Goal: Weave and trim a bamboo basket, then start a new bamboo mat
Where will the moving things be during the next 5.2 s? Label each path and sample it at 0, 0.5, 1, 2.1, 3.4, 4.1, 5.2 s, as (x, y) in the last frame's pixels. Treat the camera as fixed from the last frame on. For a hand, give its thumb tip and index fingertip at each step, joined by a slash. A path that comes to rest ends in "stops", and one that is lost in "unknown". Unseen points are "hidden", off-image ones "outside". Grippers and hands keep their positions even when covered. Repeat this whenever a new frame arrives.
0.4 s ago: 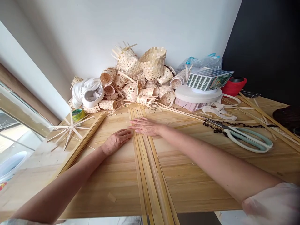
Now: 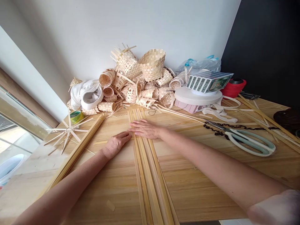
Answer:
row of parallel bamboo strips: (146, 153) (146, 153) (146, 156) (145, 156) (148, 161) (147, 158) (151, 169)
left hand: (128, 139)/(133, 137) (126, 138)/(131, 137) (144, 153)/(149, 143) (143, 154)/(150, 142) (143, 153)/(150, 141) (144, 151)/(148, 141) (154, 179)/(159, 157)

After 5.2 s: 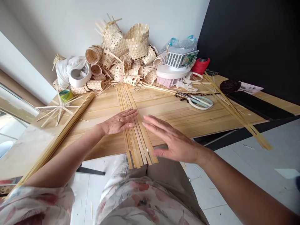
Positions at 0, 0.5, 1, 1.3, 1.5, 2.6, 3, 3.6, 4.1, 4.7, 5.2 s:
single long bamboo strip: hidden hidden hidden hidden hidden hidden hidden hidden hidden (62, 133) (60, 92)
left hand: (134, 126)/(139, 115) (140, 180)/(138, 144) (140, 169)/(138, 144) (139, 168)/(138, 144) (138, 167)/(139, 145) (43, 165)/(47, 157) (53, 155)/(57, 147) (53, 150)/(55, 151) (52, 150)/(56, 150) (49, 162)/(53, 159) (44, 164)/(48, 155)
right hand: (149, 152)/(141, 122) (151, 166)/(147, 137) (149, 163)/(147, 137) (148, 161)/(147, 137) (149, 162)/(147, 137) (122, 140)/(109, 139) unknown

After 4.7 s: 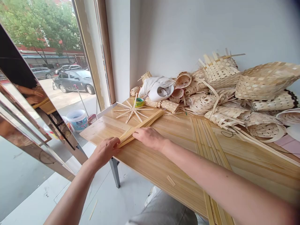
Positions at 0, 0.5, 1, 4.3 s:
single long bamboo strip: (137, 131) (169, 102) (147, 172) hidden
left hand: (117, 148)/(120, 147) (115, 147)/(118, 142) (119, 144)/(123, 138) (233, 160)/(232, 154)
right hand: (139, 135)/(138, 138) (164, 109)/(160, 111) (149, 137)/(139, 140) unknown

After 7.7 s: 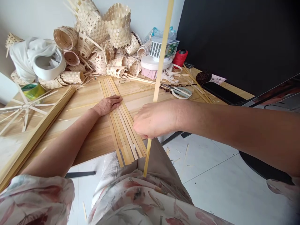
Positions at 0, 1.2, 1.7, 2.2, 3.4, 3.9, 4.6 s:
single long bamboo strip: (157, 88) (165, 114) (154, 111) (156, 116) (150, 118) (149, 119) (153, 122)
right hand: (154, 133)/(159, 138) (156, 130)/(157, 137) (151, 132)/(149, 139) (151, 135)/(150, 137) (146, 134)/(147, 135) (145, 135)/(146, 136) (145, 138)/(151, 142)

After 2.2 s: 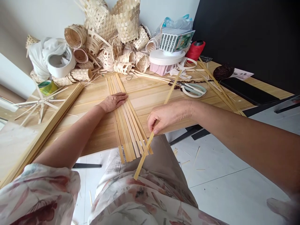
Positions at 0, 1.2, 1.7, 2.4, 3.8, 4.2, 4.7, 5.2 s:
single long bamboo strip: (161, 114) (154, 115) (153, 117) (157, 121) (162, 113) (160, 121) (155, 122) (148, 125)
right hand: (154, 134)/(153, 136) (149, 132)/(150, 133) (147, 133)/(149, 135) (147, 137)/(154, 141) (141, 135)/(144, 138) (142, 130)/(141, 134) (147, 128)/(144, 128) (154, 121)/(153, 125)

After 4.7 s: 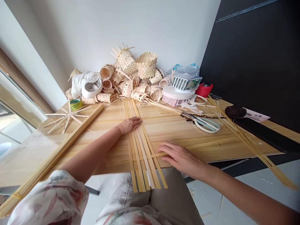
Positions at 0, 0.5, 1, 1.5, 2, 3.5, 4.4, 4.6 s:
single long bamboo strip: (171, 152) (163, 153) (151, 150) (150, 147) (149, 149) (147, 141) (145, 134) (144, 130)
left hand: (139, 125)/(142, 122) (139, 125)/(142, 122) (139, 125)/(142, 122) (139, 121)/(141, 122) (140, 115)/(140, 115) (141, 137)/(142, 124) (137, 136)/(142, 124) (137, 135)/(143, 125)
right hand: (162, 156)/(158, 156) (170, 151)/(168, 154) (158, 150)/(156, 152) (146, 140)/(143, 145) (160, 144)/(156, 146) (152, 140)/(152, 142) (147, 132)/(149, 133) (146, 130)/(148, 129)

